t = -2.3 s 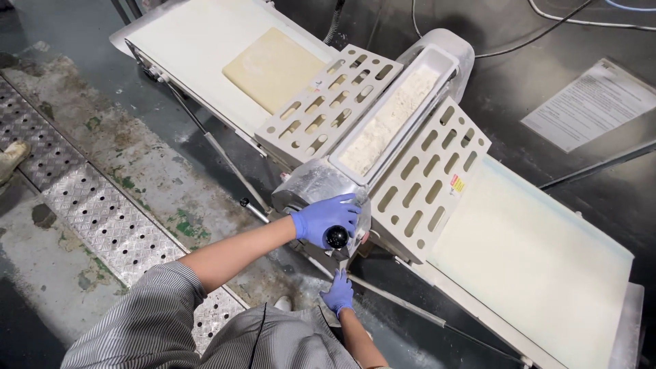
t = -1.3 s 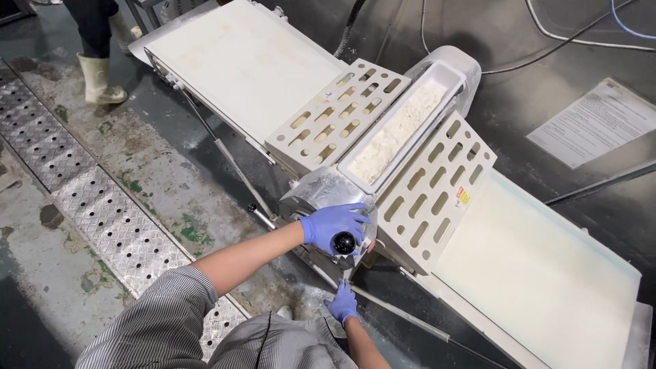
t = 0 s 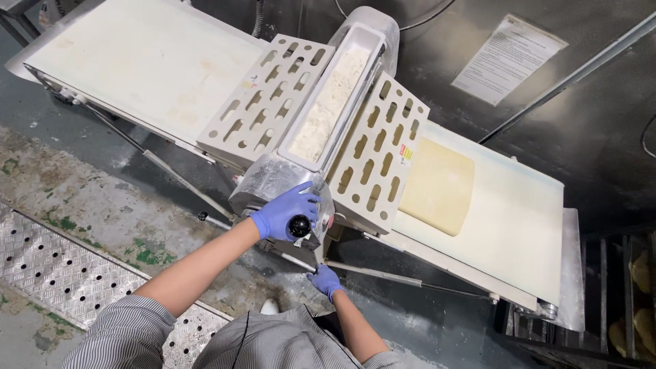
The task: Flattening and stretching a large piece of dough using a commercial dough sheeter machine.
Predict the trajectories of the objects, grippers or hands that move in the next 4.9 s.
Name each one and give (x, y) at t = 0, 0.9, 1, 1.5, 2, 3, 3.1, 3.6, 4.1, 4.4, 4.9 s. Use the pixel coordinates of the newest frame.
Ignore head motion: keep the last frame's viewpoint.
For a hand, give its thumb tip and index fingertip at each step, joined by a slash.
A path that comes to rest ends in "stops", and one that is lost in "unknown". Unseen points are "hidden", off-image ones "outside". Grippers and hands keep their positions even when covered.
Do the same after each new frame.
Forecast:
thickness lever with black ball knob: (298, 225) (308, 231) (308, 232) (308, 231) (309, 230) (320, 231) (320, 230) (321, 225) (320, 231) stops
right hand: (306, 277)/(316, 271) (309, 270)/(319, 271) (309, 271)/(319, 271) (309, 274)/(323, 266) (308, 275)/(320, 267) (300, 286)/(314, 256) stops

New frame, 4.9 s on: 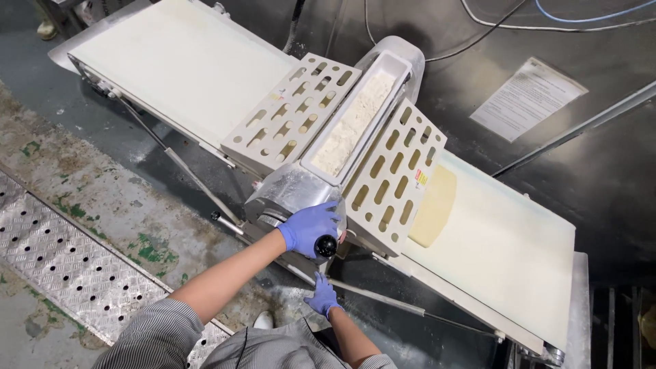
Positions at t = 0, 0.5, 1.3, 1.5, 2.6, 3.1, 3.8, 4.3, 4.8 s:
thickness lever with black ball knob: (325, 246) (321, 243) (327, 247) (331, 245) (333, 246) (331, 245) (331, 247) (333, 251) (337, 257)
left hand: (324, 251)/(326, 243) (327, 252)/(331, 242) (330, 247)/(331, 228) (276, 238)/(270, 214) (334, 248)/(329, 239) (332, 245)/(319, 243) (329, 247)/(320, 243) (330, 248)/(321, 244) (327, 257)/(321, 249)
right hand: (303, 298)/(318, 268) (303, 296)/(319, 268) (310, 282)/(321, 283) (309, 280)/(321, 281) (312, 283)/(322, 284) (313, 283)/(321, 283) (313, 284)/(322, 283) (310, 287)/(322, 281) (300, 298)/(317, 270)

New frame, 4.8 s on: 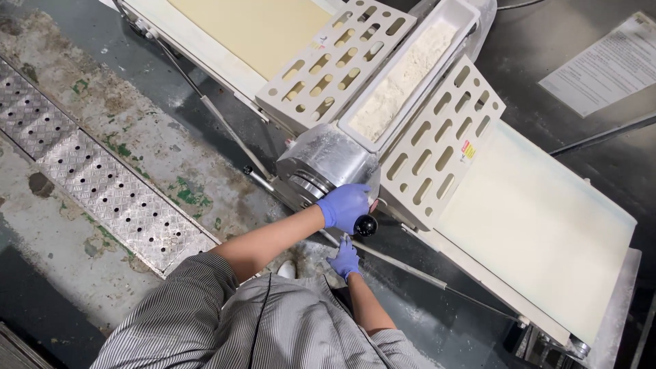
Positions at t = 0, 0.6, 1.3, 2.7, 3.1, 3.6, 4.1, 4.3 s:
right hand: (325, 260)/(344, 235) (326, 259)/(343, 235) (326, 259)/(343, 235) (327, 260)/(343, 235) (327, 259)/(344, 236) (330, 255)/(342, 242) (337, 247)/(348, 250) (337, 248)/(347, 248)

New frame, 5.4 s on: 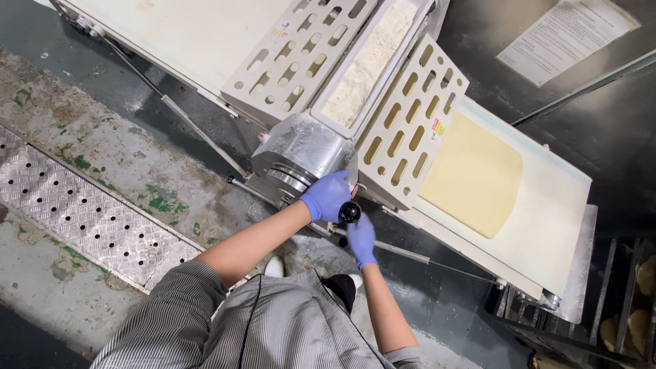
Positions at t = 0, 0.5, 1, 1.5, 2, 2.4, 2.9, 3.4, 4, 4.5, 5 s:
handful of flour: hidden hidden hidden hidden hidden hidden hidden (341, 104) (343, 92) (427, 125) (597, 278)
left hand: (343, 209)/(334, 204) (349, 207)/(343, 198) (346, 209)/(338, 205) (345, 211)/(339, 205) (345, 212)/(339, 208) (349, 209)/(340, 206) (343, 213)/(339, 208) (329, 212)/(343, 192) (198, 223)/(190, 208) (375, 218)/(384, 208) (453, 223)/(443, 201)
right hand: (353, 215)/(353, 210) (343, 105)/(357, 86) (355, 213)/(378, 194) (329, 233)/(334, 235) (328, 234)/(333, 235) (328, 234)/(334, 234) (319, 244)/(328, 226) (325, 106)/(334, 99) (330, 87)/(336, 99) (432, 108)/(438, 120) (602, 266)/(599, 270)

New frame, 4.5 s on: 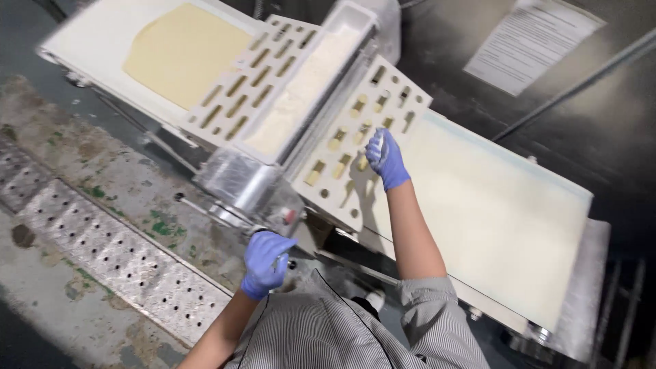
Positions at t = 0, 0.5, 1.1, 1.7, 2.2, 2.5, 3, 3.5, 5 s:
pale yellow dough sheet: (193, 56) (193, 56) (474, 189) (493, 194) (513, 192) (505, 197) (494, 191) (494, 191) (520, 182)
handful of flour: (377, 146) (603, 314) (440, 200) (457, 203) hidden hidden hidden hidden hidden
left hand: (285, 250)/(293, 239) (417, 249)/(404, 225) (327, 299)/(323, 292) (304, 323)/(301, 319) (309, 289)/(308, 290) (285, 268)/(283, 268) (281, 266)/(290, 266) (295, 281)/(296, 278) (435, 203)/(427, 198)
right hand: (380, 128)/(386, 140) (612, 299)/(607, 304) (485, 214)/(486, 209) (509, 227)/(545, 230) (445, 218)/(465, 199) (465, 189)/(491, 183) (412, 120)/(417, 110) (346, 70)/(345, 65) (436, 176)/(432, 172)

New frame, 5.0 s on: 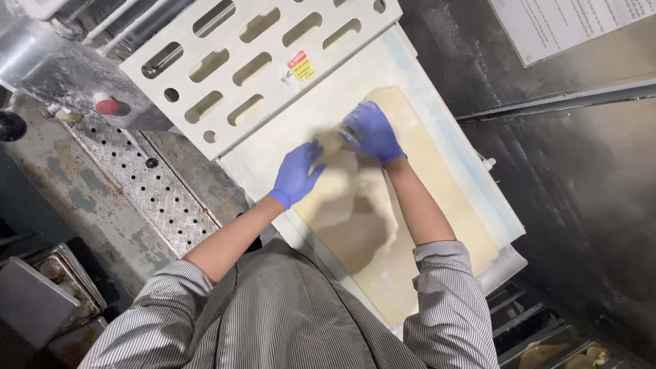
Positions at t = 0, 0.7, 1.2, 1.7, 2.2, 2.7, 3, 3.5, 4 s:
pale yellow dough sheet: (384, 200) (391, 218) (395, 238) (406, 224) (434, 253) (438, 262) (418, 238) (415, 223) (452, 257)
direction control bar with small black knobs: (138, 147) (138, 147) (140, 153) (131, 155) (131, 155) (119, 139) (139, 147) hidden hidden
left hand: (321, 167)/(318, 156) (297, 207)/(306, 206) (130, 146)/(149, 152) (343, 221)/(347, 204) (367, 244)/(371, 215) (114, 148)/(90, 148) (164, 161)/(153, 167) (395, 195)/(402, 168) (430, 181)/(429, 205)
right hand: (340, 135)/(341, 126) (364, 181)/(376, 186) (367, 194)/(381, 203) (371, 165)/(385, 172) (393, 189)/(404, 193) (414, 239)/(421, 248) (416, 264)/(438, 275) (415, 265)/(414, 257) (384, 244)/(416, 249)

